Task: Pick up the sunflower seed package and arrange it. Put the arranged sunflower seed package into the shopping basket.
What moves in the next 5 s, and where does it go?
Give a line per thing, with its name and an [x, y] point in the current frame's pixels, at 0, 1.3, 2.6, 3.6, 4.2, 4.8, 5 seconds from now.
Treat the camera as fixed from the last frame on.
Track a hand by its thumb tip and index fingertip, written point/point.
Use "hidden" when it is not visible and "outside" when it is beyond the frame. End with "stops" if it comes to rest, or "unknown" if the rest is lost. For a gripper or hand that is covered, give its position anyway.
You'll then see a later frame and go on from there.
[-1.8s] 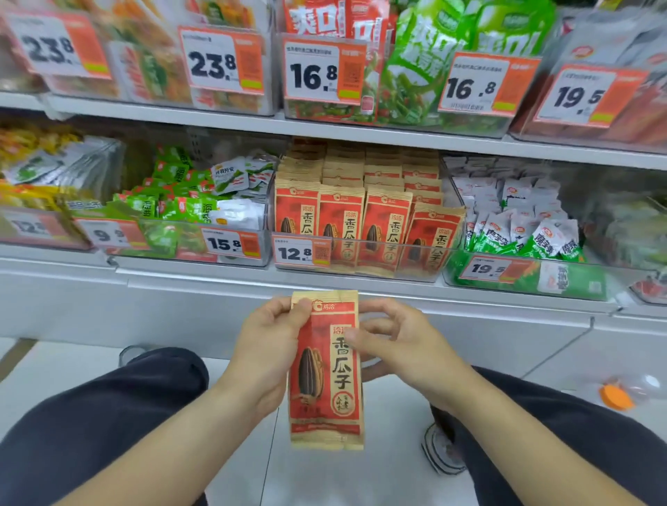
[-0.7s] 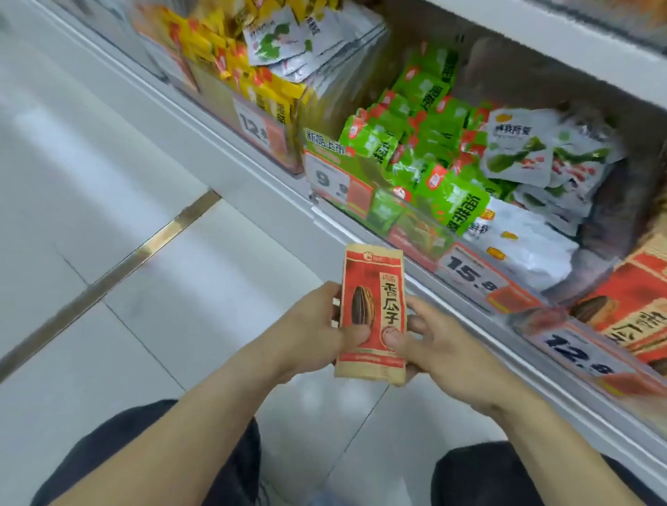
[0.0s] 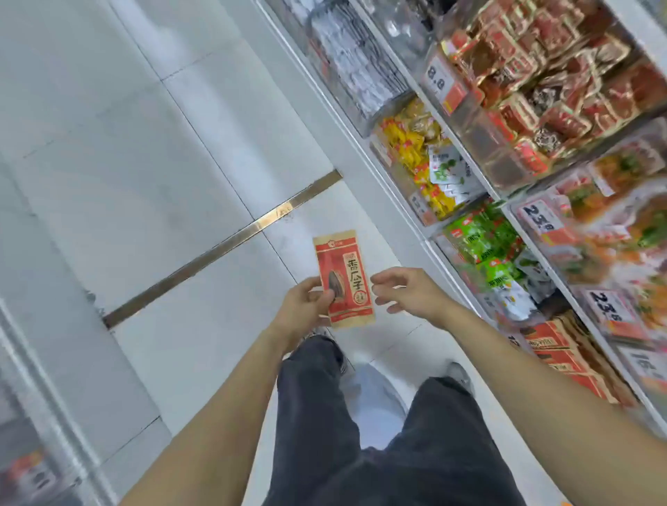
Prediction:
red and tan sunflower seed packet: [344, 279] outside outside outside outside hidden hidden
left hand: [333, 295]/[335, 288] outside outside outside outside outside outside
right hand: [374, 292]/[373, 286] outside outside outside outside outside outside

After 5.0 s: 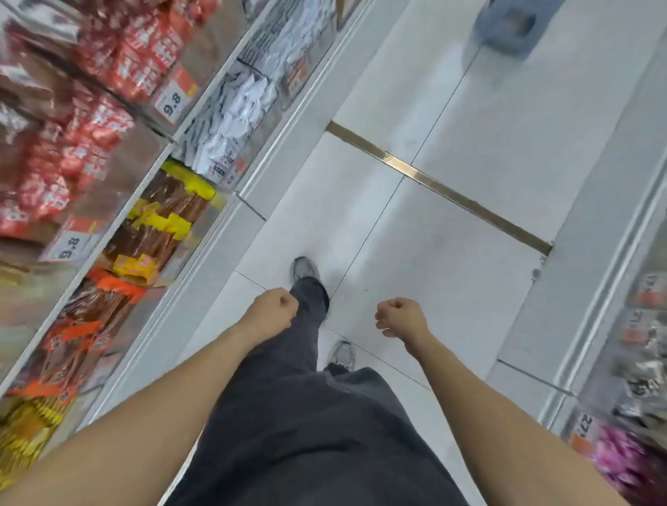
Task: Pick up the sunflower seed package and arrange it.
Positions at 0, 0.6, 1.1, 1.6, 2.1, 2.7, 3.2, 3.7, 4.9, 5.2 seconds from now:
left hand: [292, 302]/[294, 313] [411, 89]/[405, 100] outside outside outside outside outside outside outside outside
right hand: [385, 315]/[378, 316] [488, 100]/[486, 95] outside outside outside outside outside outside outside outside

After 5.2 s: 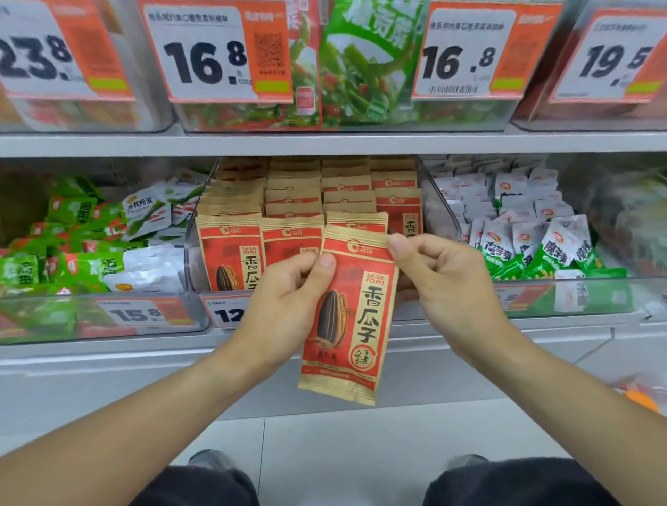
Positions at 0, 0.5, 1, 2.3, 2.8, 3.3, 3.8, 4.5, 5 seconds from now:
red and tan sunflower seed packet: [349, 315] [362, 311] [342, 277] [354, 312] [361, 336] [337, 303] [382, 240] [372, 239] [351, 257]
left hand: [327, 259]/[346, 278] [334, 256]/[342, 290] [306, 237]/[330, 251] [336, 250]/[334, 274] [345, 266]/[339, 289] [318, 238]/[314, 258] [362, 289]/[351, 314] [355, 280]/[345, 306] [323, 250]/[345, 262]
right hand: [393, 240]/[383, 264] [406, 236]/[394, 240] [377, 283]/[369, 256] [367, 289]/[373, 244] [352, 278]/[355, 281] [341, 357]/[345, 282] [378, 293]/[391, 240] [375, 317]/[376, 236] [367, 292]/[390, 225]

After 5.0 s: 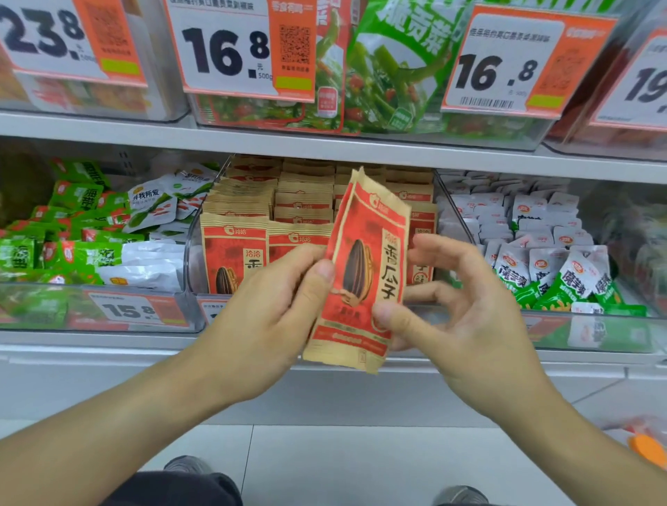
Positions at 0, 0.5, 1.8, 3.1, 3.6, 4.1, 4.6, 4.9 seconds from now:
red and tan sunflower seed packet: [361, 271] [362, 308] [332, 330] [338, 313] [351, 346] [359, 357] [406, 298] [393, 292]
left hand: [333, 262]/[355, 277] [335, 258]/[344, 255] [338, 243]/[359, 249] [317, 249]/[347, 266] [334, 271]/[352, 271] [353, 285]/[370, 287] [390, 351]/[380, 237] [387, 361]/[367, 233]
right hand: [378, 314]/[407, 241] [385, 293]/[407, 302] [333, 371]/[344, 285] [365, 310]/[392, 233] [369, 302]/[377, 288] [369, 319]/[368, 302] [443, 255]/[439, 236] [404, 298]/[416, 220]

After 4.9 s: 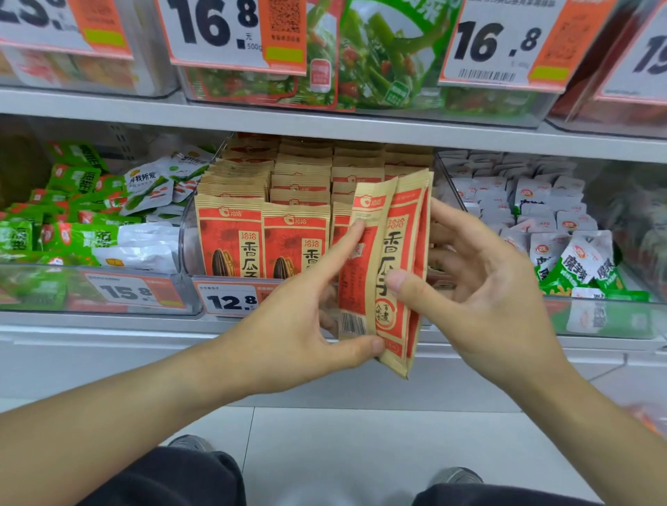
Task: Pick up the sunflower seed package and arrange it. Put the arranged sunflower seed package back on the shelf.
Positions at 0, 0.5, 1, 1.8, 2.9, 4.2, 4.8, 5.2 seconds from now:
red and tan sunflower seed packet: [386, 271] [382, 268] [378, 254] [459, 227] [435, 238] [485, 195] [403, 294] [379, 284]
left hand: [380, 342]/[361, 214] [360, 335]/[364, 214] [364, 322]/[404, 245] [418, 272]/[419, 267] [416, 244]/[420, 209] [430, 217]/[413, 184] [383, 243]/[416, 281] [350, 237]/[384, 266]
right hand: [396, 277]/[411, 199] [386, 279]/[401, 197] [394, 258]/[422, 192] [481, 216]/[489, 205] [460, 208]/[457, 213] [501, 174]/[533, 157] [464, 215]/[435, 231] [403, 291]/[398, 262]

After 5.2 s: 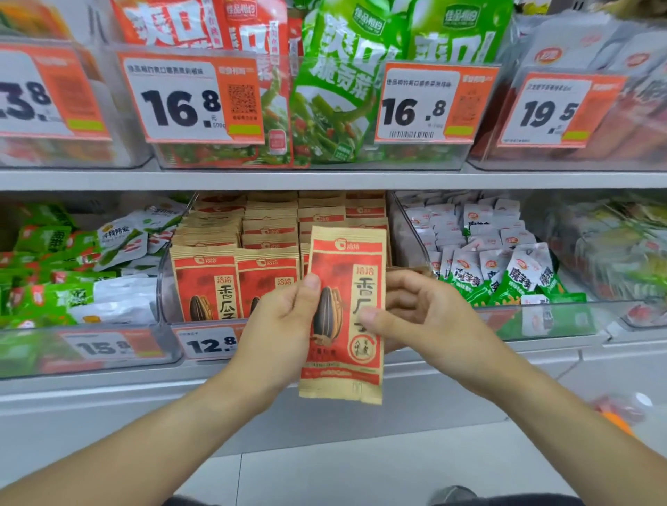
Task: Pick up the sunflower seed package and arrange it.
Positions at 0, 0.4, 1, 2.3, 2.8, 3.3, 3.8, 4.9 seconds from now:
red and tan sunflower seed packet: [345, 313] [340, 301] [336, 312] [372, 317] [363, 282] [372, 279] [365, 293] [346, 350]
left hand: [316, 274]/[349, 296] [308, 266]/[340, 286] [303, 259]/[326, 263] [365, 283]/[354, 314] [359, 295]/[343, 324] [368, 308]/[352, 331] [345, 292]/[357, 278] [358, 281]/[404, 298]
right hand: [364, 318]/[360, 292] [365, 354]/[353, 293] [366, 338]/[363, 277] [360, 320]/[364, 275] [371, 349]/[373, 257] [384, 350]/[368, 255] [391, 291]/[396, 252] [361, 331]/[361, 293]

